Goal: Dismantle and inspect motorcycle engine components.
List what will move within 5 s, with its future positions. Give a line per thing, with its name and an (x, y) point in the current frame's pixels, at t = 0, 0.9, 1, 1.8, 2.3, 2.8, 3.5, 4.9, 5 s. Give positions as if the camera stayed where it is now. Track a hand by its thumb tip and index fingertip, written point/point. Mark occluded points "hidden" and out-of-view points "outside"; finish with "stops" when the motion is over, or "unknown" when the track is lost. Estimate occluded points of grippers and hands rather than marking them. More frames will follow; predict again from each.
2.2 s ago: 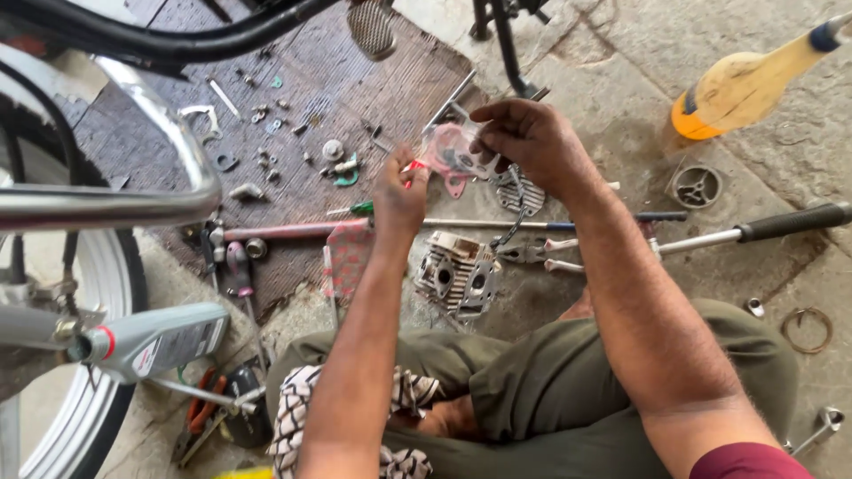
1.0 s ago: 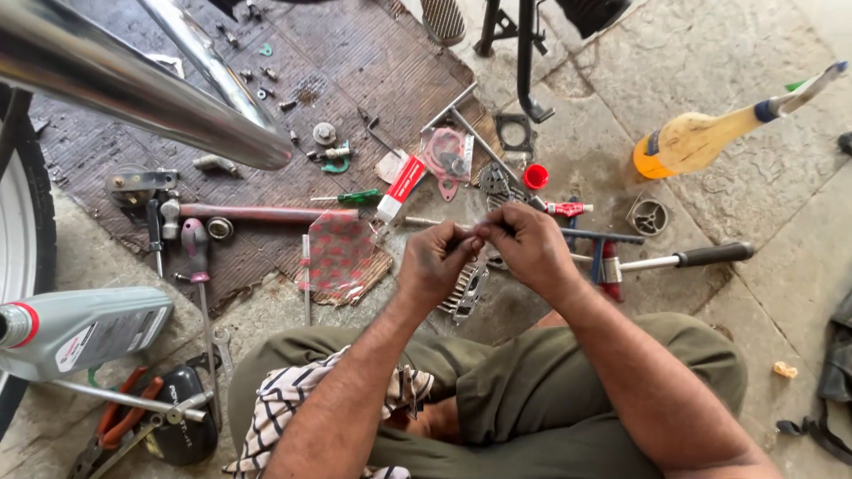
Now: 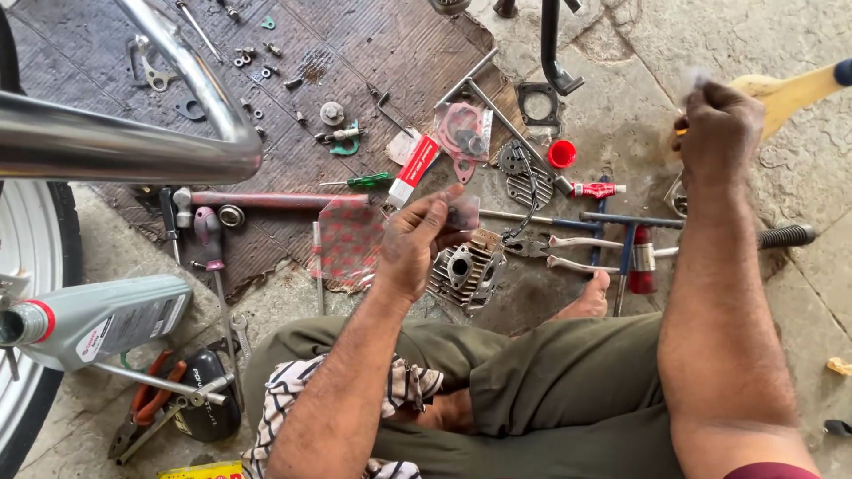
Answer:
left hand: (441, 204)/(458, 190) (462, 225)/(462, 190) (462, 222)/(462, 188) (453, 216)/(454, 196) (449, 212)/(448, 194) (449, 208)/(446, 206) (444, 202)/(448, 200) (452, 208)/(450, 209) (451, 207)/(449, 208)
right hand: (695, 89)/(687, 84) (506, 196)/(484, 198) (506, 198)/(485, 202) (493, 190)/(485, 177) (477, 200)/(483, 194) (480, 198)/(482, 182) (499, 186)/(474, 187) (473, 207)/(473, 196) (471, 208)/(473, 193)

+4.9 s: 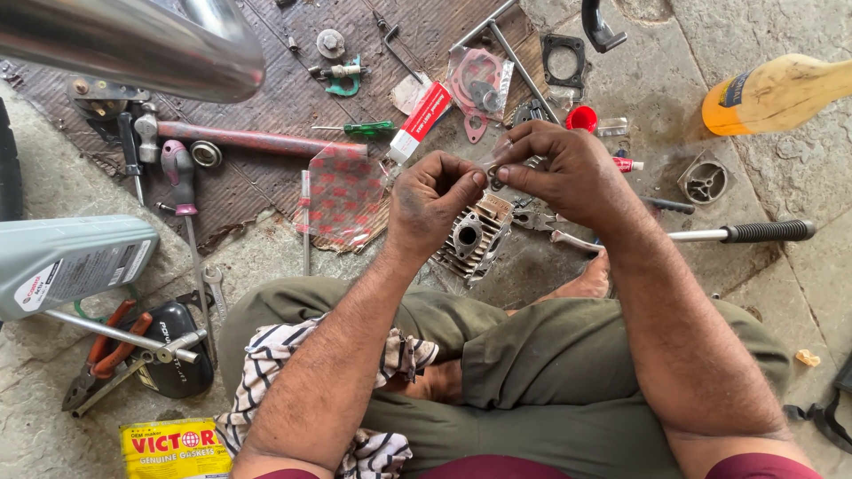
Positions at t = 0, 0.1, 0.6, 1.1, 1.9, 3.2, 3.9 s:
small clear packet of O-rings: (491, 173) (492, 173) (489, 172) (483, 174) (484, 169) (482, 156) (485, 157)
left hand: (477, 176)/(473, 177) (476, 176)/(472, 177) (474, 178)/(471, 166) (478, 184)/(475, 159) (483, 188)/(466, 148) (476, 179)/(469, 153) (479, 178)/(472, 153)
right hand: (502, 178)/(502, 165) (501, 179)/(503, 163) (505, 161)/(500, 163) (514, 167)/(493, 162) (502, 170)/(506, 162) (504, 159)/(501, 150) (500, 165)/(500, 161)

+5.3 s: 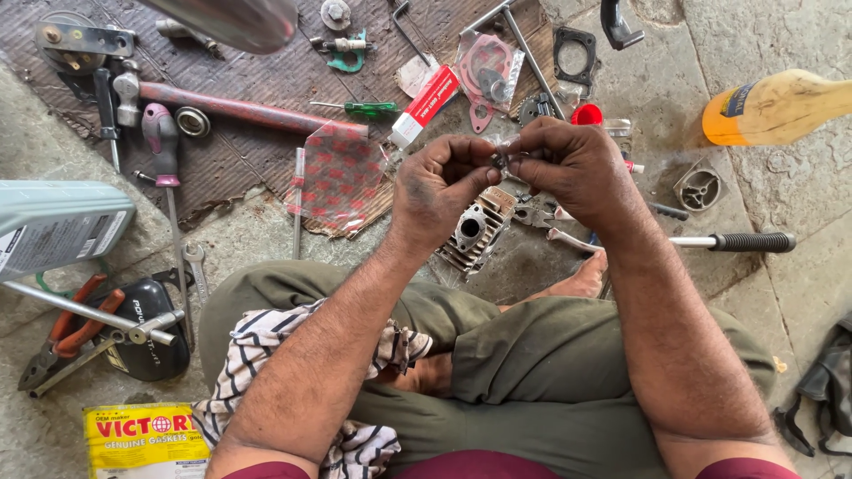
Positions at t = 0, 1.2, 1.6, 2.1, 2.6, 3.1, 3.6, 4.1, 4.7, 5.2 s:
small clear packet of O-rings: (499, 156) (496, 151) (494, 146) (493, 147) (495, 141) (491, 142) (487, 143) (496, 147) stops
left hand: (492, 173)/(487, 153) (482, 164)/(486, 148) (473, 157)/(479, 151) (469, 154)/(478, 146) (482, 165)/(470, 133) (481, 167)/(462, 106) (483, 165)/(472, 116) (485, 167)/(486, 147) stops
right hand: (516, 164)/(510, 155) (495, 170)/(504, 151) (500, 161)/(509, 147) (509, 148)/(514, 145) (514, 147)/(521, 141) (517, 144)/(518, 135) (513, 146)/(519, 136) (511, 146)/(516, 144) (515, 150)/(505, 139) (519, 149)/(515, 138)

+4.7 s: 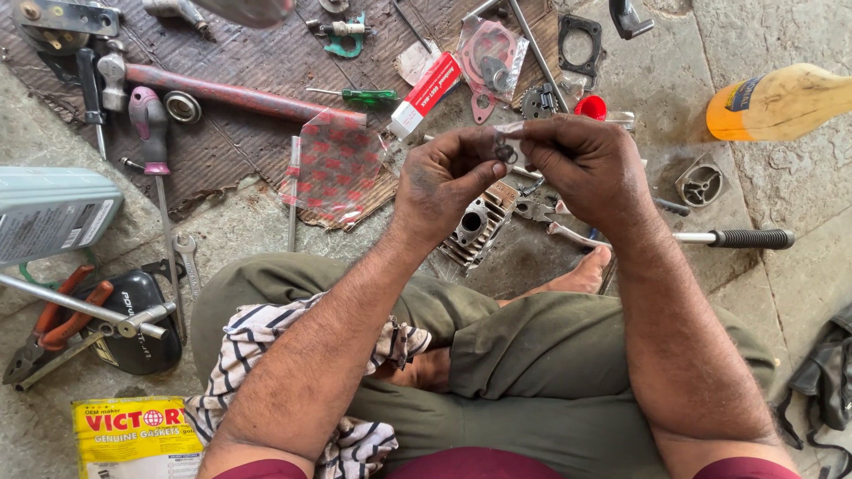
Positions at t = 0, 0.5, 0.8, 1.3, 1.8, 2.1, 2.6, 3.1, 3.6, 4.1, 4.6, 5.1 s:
small clear packet of O-rings: (505, 144) (504, 141) (504, 141) (509, 143) (508, 144) (506, 146) (504, 143) (506, 143) (496, 132) (460, 108) (453, 107) (481, 123)
small black O-ring: hidden hidden hidden hidden hidden hidden hidden hidden (523, 124) (580, 104) (605, 87) (554, 124)
left hand: (499, 167)/(497, 138) (498, 164)/(500, 135) (492, 164)/(497, 131) (494, 160)/(498, 130) (497, 163)/(496, 135) (499, 164)/(496, 136) (496, 163)/(494, 121) (497, 166)/(499, 129) (487, 146)/(487, 123) (443, 117)/(440, 96) (436, 114)/(439, 100) (475, 140)/(476, 107)
right hand: (528, 144)/(517, 133) (532, 144)/(528, 132) (533, 142)/(527, 128) (526, 151)/(526, 138) (526, 151)/(527, 140) (523, 152)/(526, 145) (533, 140)/(538, 131) (528, 143)/(531, 132) (545, 135)/(526, 117) (584, 101)/(587, 97) (613, 89)/(614, 78) (568, 119)/(564, 110)

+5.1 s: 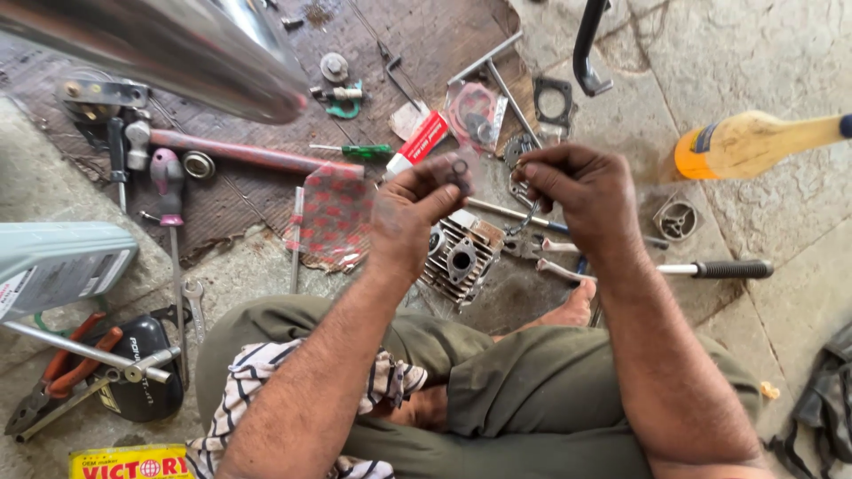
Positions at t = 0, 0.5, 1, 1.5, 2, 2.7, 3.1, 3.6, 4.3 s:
small clear packet of O-rings: (455, 174) (477, 184) (482, 182) (486, 176) (497, 173) (337, 118) (339, 109) (379, 128) (379, 128)
small black O-ring: (518, 173) (496, 181) hidden hidden hidden (520, 165) (529, 158) (540, 149) hidden
left hand: (451, 189)/(450, 161) (467, 201)/(469, 176) (473, 202)/(476, 178) (475, 189)/(480, 181) (496, 186)/(500, 182) (328, 116)/(324, 112) (319, 104)/(319, 102) (551, 148)/(550, 137) outside
right hand: (529, 168)/(525, 161) (507, 185)/(509, 180) (495, 202)/(499, 187) (502, 182)/(502, 169) (511, 182)/(515, 174) (528, 164)/(528, 158) (524, 163)/(523, 156) (550, 160)/(544, 155) (549, 172)/(541, 158)

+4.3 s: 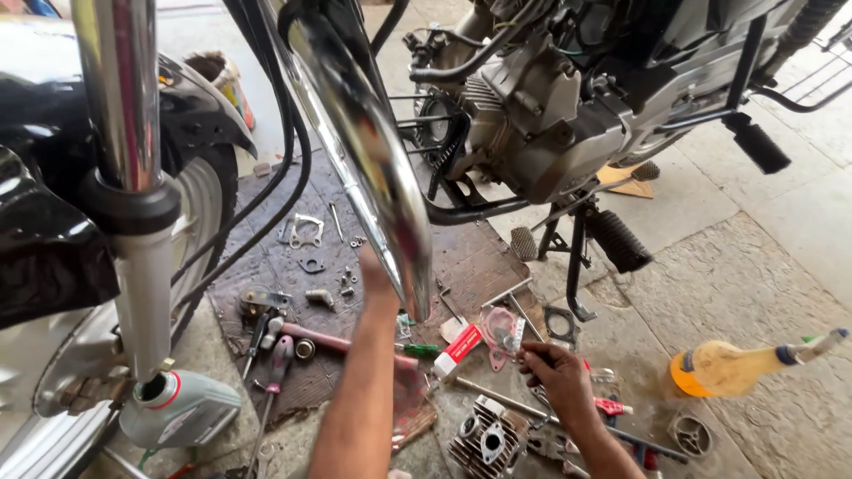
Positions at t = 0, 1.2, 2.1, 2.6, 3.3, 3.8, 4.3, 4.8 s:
left hand: (393, 235)/(402, 233) (361, 252)/(370, 249) (405, 183)/(410, 181) (418, 171)/(429, 176) (390, 226)/(391, 228) outside/(354, 442) outside outside/(380, 443)
right hand: (530, 355)/(523, 345) (527, 362)/(523, 353) (527, 364)/(523, 356) (529, 362)/(526, 354) (531, 358)/(527, 352) (531, 356)/(528, 356) (527, 377)/(532, 373) (503, 430)/(500, 399)

